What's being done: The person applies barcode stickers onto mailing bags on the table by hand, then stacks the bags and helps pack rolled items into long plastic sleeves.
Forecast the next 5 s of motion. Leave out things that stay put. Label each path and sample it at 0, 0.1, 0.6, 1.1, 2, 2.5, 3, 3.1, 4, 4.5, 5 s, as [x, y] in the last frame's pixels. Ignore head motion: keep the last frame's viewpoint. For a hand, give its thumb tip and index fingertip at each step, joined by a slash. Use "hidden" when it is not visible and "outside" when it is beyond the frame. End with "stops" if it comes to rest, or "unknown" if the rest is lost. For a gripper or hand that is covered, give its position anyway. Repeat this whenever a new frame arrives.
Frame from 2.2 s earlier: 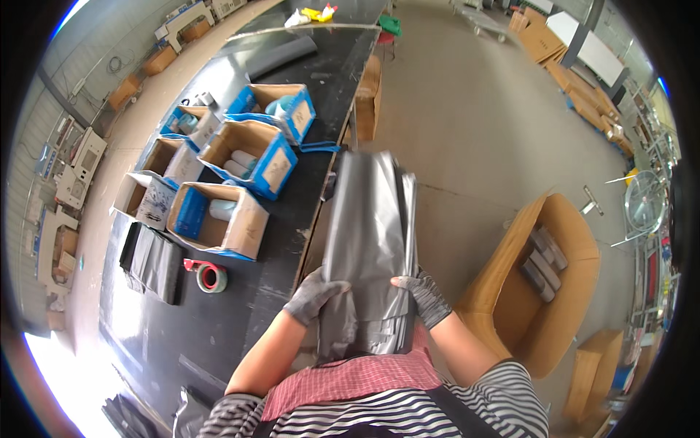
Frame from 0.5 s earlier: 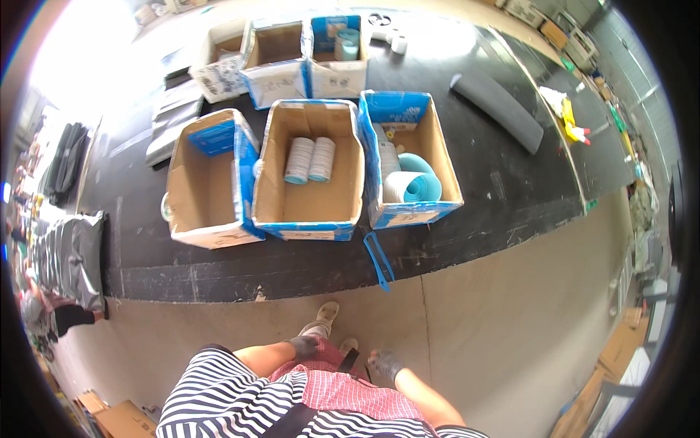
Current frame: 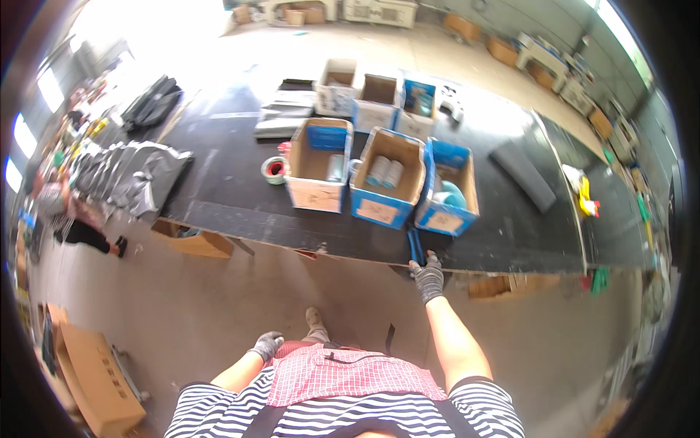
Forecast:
blue plastic hand tool: [416, 246] [414, 244] [318, 267] [286, 216] hidden hidden hidden hidden hidden hidden hidden
folded stack of gray mailing bags: [284, 112] [284, 112] [284, 112] [284, 112] [284, 112] [284, 112] [284, 112] [284, 112] [285, 107] [283, 103] [263, 110]
left hand: [282, 341]/[280, 338] [269, 357]/[268, 354] [253, 387]/[253, 386] [196, 343]/[197, 340] [192, 297]/[194, 296] [186, 297]/[188, 297] [191, 309]/[192, 310] [192, 311]/[194, 313] [193, 318]/[195, 321] [186, 309]/[188, 313] [190, 301]/[192, 304]
right hand: [417, 267]/[431, 257] [411, 258]/[427, 249] [340, 272]/[345, 277] [304, 236]/[308, 244] [241, 186]/[242, 189] [241, 185]/[245, 187] [243, 186]/[246, 188] [243, 186]/[246, 188] [297, 125]/[301, 138] [290, 128]/[294, 137] [274, 133]/[278, 140]

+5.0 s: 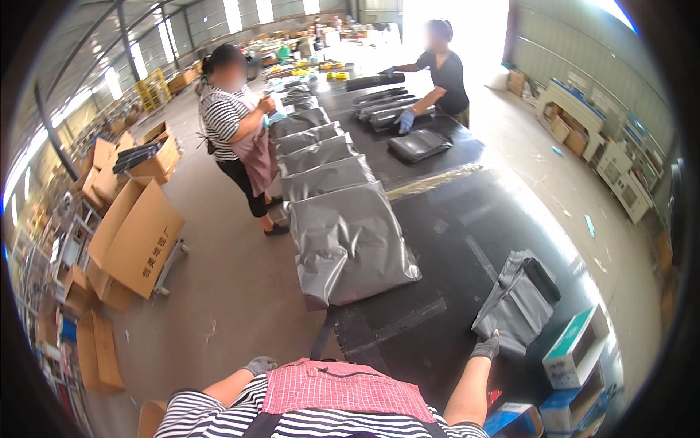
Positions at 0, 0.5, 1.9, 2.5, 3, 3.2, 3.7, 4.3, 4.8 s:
folded stack of gray mailing bags: [516, 303] [517, 278] hidden hidden hidden hidden hidden hidden hidden
left hand: [278, 365]/[276, 362] [272, 377]/[269, 375] [186, 278]/[191, 277] [186, 325]/[189, 329] [152, 219]/[154, 221] [159, 177]/[163, 179] [174, 151]/[176, 153] [212, 112]/[214, 112] [238, 103]/[240, 105]
right hand: [499, 327]/[494, 331] [495, 304]/[484, 304] [230, 255]/[234, 259] [190, 203]/[192, 206] [166, 174]/[168, 179] [172, 160]/[174, 164] [197, 142]/[199, 145] [249, 141]/[252, 143] [283, 106]/[293, 106]

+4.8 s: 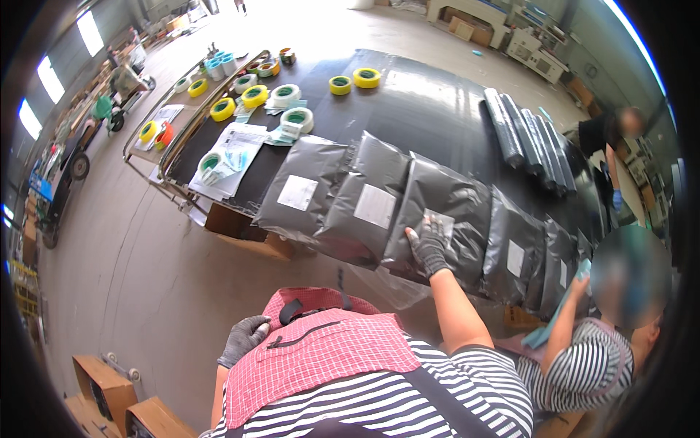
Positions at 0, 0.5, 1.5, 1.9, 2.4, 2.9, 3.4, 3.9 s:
strip of barcode stickers with blue backing: hidden [209, 175] [209, 175] [213, 179] [217, 185] [205, 183] [177, 183] [187, 157]
left hand: [267, 327]/[268, 321] [259, 258]/[262, 255] [230, 202]/[235, 200] [216, 196]/[215, 176] [216, 202]/[216, 199] [204, 203]/[204, 200] [175, 209]/[174, 200] [184, 198]/[182, 187]
right hand: [408, 232]/[429, 218] [421, 234]/[437, 223] [437, 222]/[447, 214] [309, 166]/[312, 152] [229, 187]/[218, 170] [233, 177]/[230, 172] [231, 180]/[226, 170] [205, 149]/[201, 161]

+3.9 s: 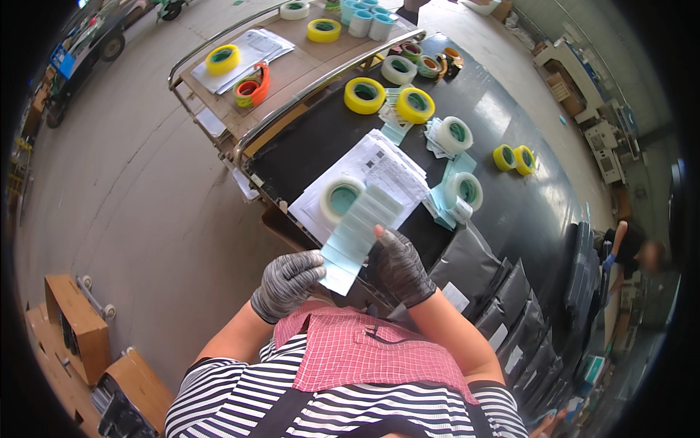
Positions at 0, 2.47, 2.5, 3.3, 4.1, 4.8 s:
strip of barcode stickers with blue backing: [358, 238] hidden hidden [414, 299] [376, 283] [360, 203]
open brown cardboard box: [284, 228] [347, 207] [347, 208] [336, 215] hidden hidden
left hand: [317, 282]/[322, 271] [314, 250]/[307, 249] [314, 253]/[307, 250] [304, 245]/[299, 231] [285, 279]/[289, 270] [352, 218]/[368, 179]
right hand: [384, 226]/[362, 232] [419, 281]/[421, 280] [420, 281]/[422, 281] [426, 277]/[426, 278] [387, 279]/[383, 278] [386, 212]/[382, 208]

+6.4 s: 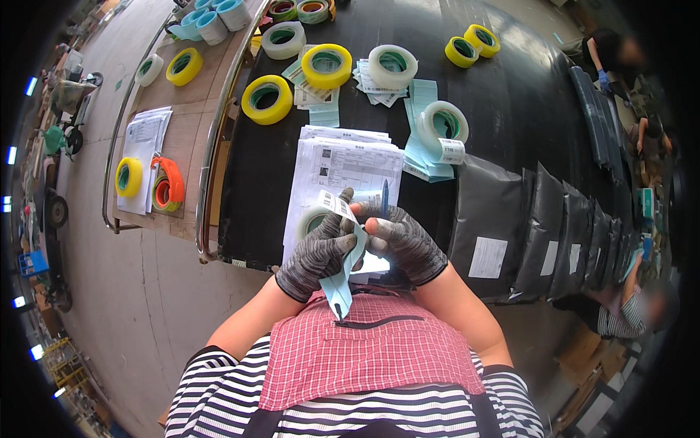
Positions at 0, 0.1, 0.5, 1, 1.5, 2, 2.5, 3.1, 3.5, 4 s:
strip of barcode stickers with blue backing: [345, 247] [343, 240] [357, 222] [356, 225] [357, 233] [377, 233] [371, 233] [371, 234] [351, 215] [362, 230]
blue ballpoint pen: [385, 201] [388, 205] [402, 219] [401, 217] [397, 217] [430, 199] [421, 179] [423, 179] [410, 220] hidden
left hand: [349, 242]/[353, 203] [351, 244]/[357, 210] [336, 237]/[344, 221] [338, 235]/[349, 229] [343, 239]/[348, 235] [370, 231]/[372, 225] [372, 223]/[370, 218] [372, 224]/[369, 218] [335, 212]/[341, 210] [340, 216]/[353, 212]
right hand: [372, 217]/[350, 206] [369, 231]/[352, 218] [371, 230]/[362, 219] [370, 228]/[365, 228] [400, 203]/[382, 210] [427, 183]/[414, 173] [401, 175]/[399, 172] [400, 178]/[400, 177] [400, 208]/[399, 193] [378, 275]/[376, 257]

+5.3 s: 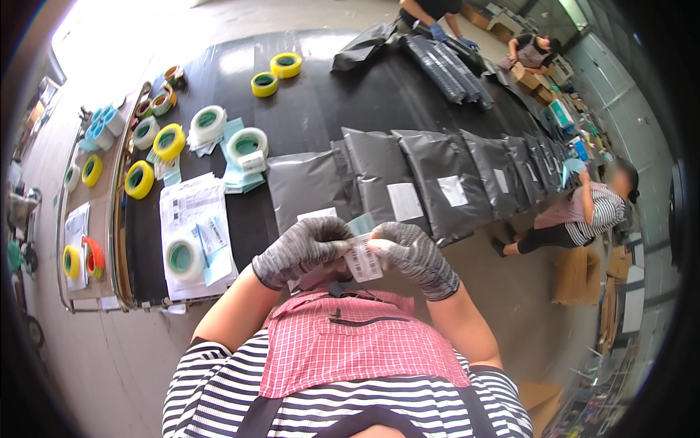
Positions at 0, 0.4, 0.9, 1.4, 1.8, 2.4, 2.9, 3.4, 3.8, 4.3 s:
strip of barcode stickers with blue backing: [362, 251] [353, 225] [351, 231] [363, 240] [364, 253] [335, 242] [334, 240] [333, 237] [331, 235] [325, 231]
single white barcode sticker: hidden hidden hidden [345, 249] [342, 258] [315, 212] [314, 212] [313, 211] [312, 207] [309, 203]
left hand: [349, 249]/[351, 243] [343, 224]/[345, 223] [345, 223]/[343, 224] [350, 227]/[349, 229] [340, 237]/[344, 243] [320, 243]/[316, 224] unknown
right hand: [372, 244]/[368, 246] [359, 219]/[357, 222] [355, 215]/[352, 222] [359, 232]/[346, 213] [352, 240]/[346, 229] [317, 206]/[314, 201] [316, 205]/[313, 198] [314, 204]/[312, 197] [311, 205]/[307, 178] [308, 182]/[312, 183]

